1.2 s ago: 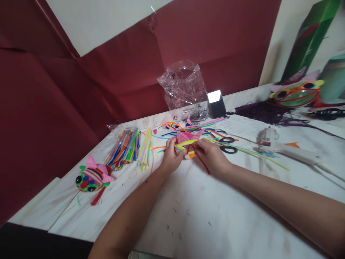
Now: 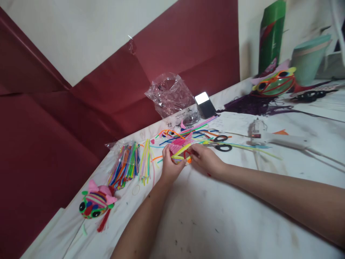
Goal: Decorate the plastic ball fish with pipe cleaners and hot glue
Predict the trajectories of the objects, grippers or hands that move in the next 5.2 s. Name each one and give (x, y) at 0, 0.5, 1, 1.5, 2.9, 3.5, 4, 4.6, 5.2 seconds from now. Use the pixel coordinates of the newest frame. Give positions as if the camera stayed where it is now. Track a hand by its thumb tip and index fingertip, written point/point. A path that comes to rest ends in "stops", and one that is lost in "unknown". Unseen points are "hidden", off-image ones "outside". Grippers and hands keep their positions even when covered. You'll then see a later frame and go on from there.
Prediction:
clear plastic ball fish with pink fins and yellow trim: (181, 150) (181, 150) (181, 151) (181, 151) (188, 149) (180, 151) (179, 149) (179, 157) (176, 171)
red pipe cleaner: (187, 154) (199, 168) (186, 153) (182, 157) (196, 166) (183, 159) (186, 154) (197, 165) (200, 179)
right hand: (193, 155)/(191, 157) (190, 156)/(189, 156) (190, 153)/(191, 156) (187, 157)/(188, 163) (207, 153)/(205, 157) (187, 162)/(186, 163) (193, 156)/(194, 159) (190, 159)/(193, 162) (189, 171)/(192, 173)

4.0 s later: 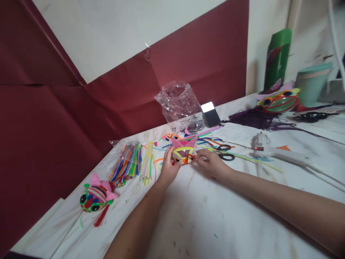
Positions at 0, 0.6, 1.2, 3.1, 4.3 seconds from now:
clear plastic ball fish with pink fins and yellow trim: (183, 153) (182, 160) (180, 173) (182, 169) (184, 180)
red pipe cleaner: (190, 158) (200, 170) (203, 183) (190, 176) (192, 180)
left hand: (181, 162)/(176, 147) (182, 165)/(171, 148) (166, 171)/(166, 164) (185, 181)/(172, 158) (191, 190)/(177, 167)
right hand: (196, 161)/(197, 163) (194, 163)/(196, 166) (192, 174)/(195, 177) (195, 179)/(195, 181) (197, 184)/(201, 190)

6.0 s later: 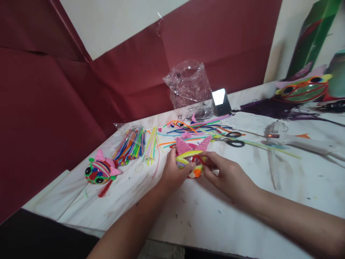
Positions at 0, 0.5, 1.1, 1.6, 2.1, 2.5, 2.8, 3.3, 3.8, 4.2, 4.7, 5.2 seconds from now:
clear plastic ball fish with pink fins and yellow trim: (191, 158) (190, 158) (190, 158) (190, 157) (190, 158) (189, 157) (189, 156) (190, 159) (198, 157) stops
red pipe cleaner: (199, 159) (197, 159) (215, 185) (212, 184) (212, 183) (212, 183) (206, 168) (197, 163) (198, 169) (198, 168) (204, 180) (206, 184)
left hand: (194, 164)/(184, 149) (194, 164)/(184, 149) (192, 163)/(184, 150) (193, 163)/(185, 149) (194, 167)/(185, 148) (192, 161)/(184, 146) (191, 159)/(181, 145) (190, 162)/(187, 159) (193, 167)/(195, 170) (194, 168)/(197, 169) (197, 166)/(196, 171) (201, 169)/(199, 171)
right hand: (205, 166)/(197, 161) (204, 166)/(194, 159) (202, 167)/(193, 157) (203, 168)/(193, 158) (202, 167)/(194, 158) (203, 167)/(194, 158) (203, 165)/(194, 156) (203, 167)/(198, 169) (204, 167)/(202, 172) (205, 169)/(207, 176) (200, 161)/(205, 170) (203, 169)/(201, 173)

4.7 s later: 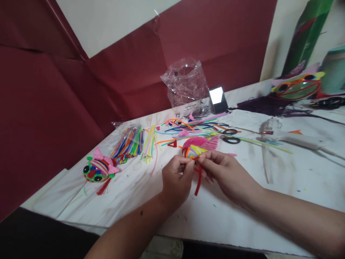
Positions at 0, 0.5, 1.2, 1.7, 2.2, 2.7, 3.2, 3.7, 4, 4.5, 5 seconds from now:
clear plastic ball fish with pink fins and yellow trim: (195, 150) (195, 150) (195, 150) (195, 150) (195, 150) (195, 150) (195, 150) (191, 152) (181, 146) stops
red pipe cleaner: (199, 175) (202, 179) (188, 158) (191, 159) (189, 157) (188, 160) (178, 156) (188, 160) (178, 151) (181, 146) (181, 151)
left hand: (192, 162)/(192, 166) (196, 164)/(194, 167) (196, 163)/(191, 163) (194, 159)/(190, 157) (190, 156)/(188, 160) (193, 161)/(189, 164) (183, 154)/(181, 160) (188, 160)/(190, 158) (178, 150)/(179, 151) (181, 148)/(179, 151) (184, 155)/(180, 147)
right hand: (196, 156)/(201, 166) (198, 164)/(197, 168) (199, 158)/(206, 167) (197, 158)/(204, 167) (198, 157)/(207, 167) (195, 160)/(195, 164) (198, 154)/(205, 164) (209, 163)/(198, 150) (192, 150)/(189, 152) (189, 146)/(191, 149) (190, 146)/(192, 149)

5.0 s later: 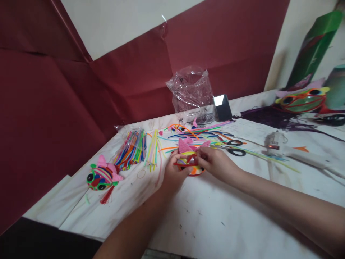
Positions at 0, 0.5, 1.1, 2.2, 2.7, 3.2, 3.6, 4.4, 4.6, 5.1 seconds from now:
red pipe cleaner: (188, 163) (188, 162) (190, 162) (190, 161) (191, 167) (195, 174) (194, 182) (191, 182) (192, 184) (196, 177)
left hand: (191, 168)/(187, 159) (187, 164)/(188, 162) (188, 165)/(189, 165) (187, 165)/(188, 163) (185, 166)/(188, 163) (183, 162)/(186, 159) (194, 171)/(192, 172) (186, 167)/(186, 170) stops
right hand: (198, 159)/(200, 162) (198, 159)/(202, 163) (197, 160)/(199, 162) (198, 159)/(195, 158) (198, 160)/(198, 162) (198, 161)/(200, 167) (196, 167)/(196, 172) (196, 169)/(196, 177) (195, 175)/(197, 182) (192, 167)/(195, 176)

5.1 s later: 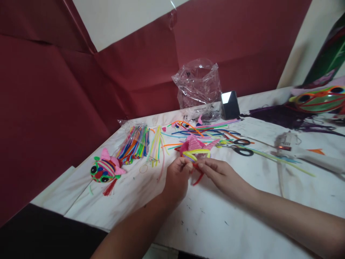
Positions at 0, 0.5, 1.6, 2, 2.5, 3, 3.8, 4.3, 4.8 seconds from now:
red pipe cleaner: (200, 175) (207, 183) (223, 175) (214, 169) (212, 169) (211, 164) (220, 179) (222, 181) (207, 159)
left hand: (191, 164)/(190, 167) (190, 160)/(187, 166) (190, 161)/(189, 150) (196, 160)/(189, 139) (197, 161)/(186, 138) (202, 163)/(191, 146) (203, 164)/(193, 148) stops
right hand: (197, 164)/(199, 174) (194, 165)/(201, 180) (211, 162)/(214, 168) (205, 153)/(208, 160) (205, 153)/(206, 158) (205, 149)/(208, 156) (207, 156)/(207, 162) (208, 158)/(211, 165) (210, 157)/(211, 164)

